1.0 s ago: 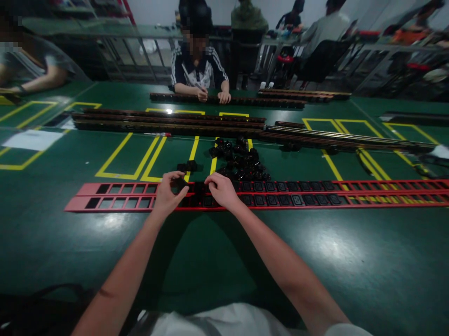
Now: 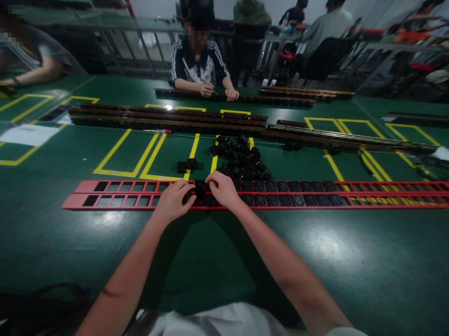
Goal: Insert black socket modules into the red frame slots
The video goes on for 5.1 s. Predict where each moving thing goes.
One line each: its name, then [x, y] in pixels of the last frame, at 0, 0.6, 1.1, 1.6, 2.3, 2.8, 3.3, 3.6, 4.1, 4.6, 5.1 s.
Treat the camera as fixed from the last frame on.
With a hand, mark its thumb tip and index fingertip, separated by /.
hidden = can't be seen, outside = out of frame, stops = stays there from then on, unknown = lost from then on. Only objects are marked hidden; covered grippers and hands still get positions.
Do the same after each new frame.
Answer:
black socket module: [182, 167] [182, 167] [182, 167] [182, 167] [183, 165] [179, 173] [180, 192] [178, 195] [177, 194] [175, 192] [175, 188]
left hand: [193, 195]/[196, 188] [189, 198]/[190, 197] [193, 199]/[191, 196] [196, 196]/[195, 179] [193, 169]/[196, 159] [183, 175]/[181, 165] [187, 191]/[186, 184] [181, 191]/[186, 184] [181, 193]/[185, 188] [178, 191]/[183, 184] [180, 187]/[184, 175]

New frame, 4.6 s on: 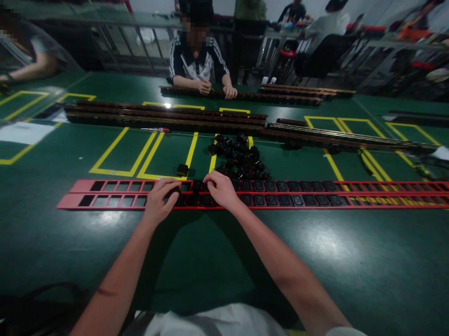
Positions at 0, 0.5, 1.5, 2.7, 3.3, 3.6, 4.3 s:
black socket module: [172, 192] [172, 188] [175, 183] [174, 182] [171, 183] [172, 184] [186, 183]
left hand: [175, 190]/[180, 183] [177, 186]/[181, 174] [180, 181]/[179, 180] [181, 182]/[178, 179] [177, 186]/[179, 177] [178, 186]/[178, 176] [192, 181]/[189, 180]

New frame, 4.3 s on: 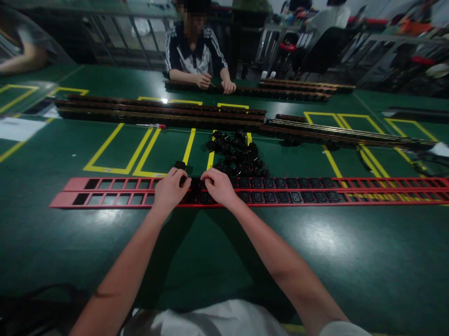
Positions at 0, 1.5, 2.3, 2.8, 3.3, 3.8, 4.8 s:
black socket module: [180, 166] [180, 166] [182, 161] [201, 188] [213, 197] [216, 199] [213, 197]
left hand: [189, 179]/[186, 178] [186, 179]/[188, 175] [181, 161]/[185, 153] [205, 194]/[207, 179] [217, 205]/[221, 193] stops
right hand: [208, 179]/[201, 183] [213, 172]/[207, 173] [217, 169]/[213, 169] stops

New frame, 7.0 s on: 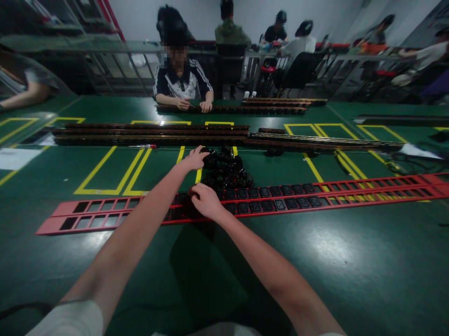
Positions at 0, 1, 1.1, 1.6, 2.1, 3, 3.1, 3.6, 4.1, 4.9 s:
black socket module: hidden [163, 183] [164, 183] [154, 186] [154, 186] [155, 186] [153, 188] [154, 187] [139, 188] [143, 199]
black socket module: [205, 151] [171, 179] [172, 179] hidden hidden [164, 180] stops
black socket module: hidden hidden hidden [185, 172] [183, 175] [172, 173] stops
left hand: [202, 163]/[210, 153] [167, 187]/[171, 172] [165, 187]/[167, 173] [188, 174]/[194, 165] [186, 177]/[193, 170] [157, 196]/[160, 190] [154, 195]/[156, 192] [158, 196]/[161, 189] [151, 195]/[151, 188] [154, 198]/[148, 191]

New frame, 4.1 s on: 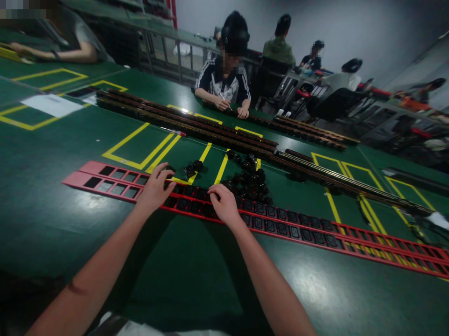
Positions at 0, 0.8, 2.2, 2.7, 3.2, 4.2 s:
black socket module: [168, 173] [169, 184] [174, 188] stops
left hand: [174, 181]/[175, 175] [175, 185]/[172, 177] [178, 188]/[184, 185] [180, 182]/[185, 184] stops

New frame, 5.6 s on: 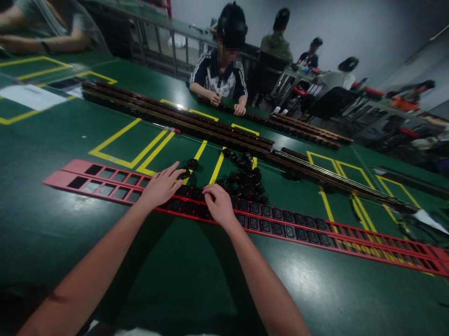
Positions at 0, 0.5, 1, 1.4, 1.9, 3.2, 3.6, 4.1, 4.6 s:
black socket module: [183, 174] [181, 179] [178, 178] [177, 179] [176, 179] [176, 179] [170, 179] [165, 195] [162, 201]
left hand: [181, 181]/[185, 171] [182, 181]/[187, 176] [181, 179]/[183, 174] [182, 180]/[185, 177] [182, 179]/[184, 177] [182, 179]/[184, 176] [174, 179]/[176, 175] [171, 194]/[168, 194] [168, 201]/[170, 199]

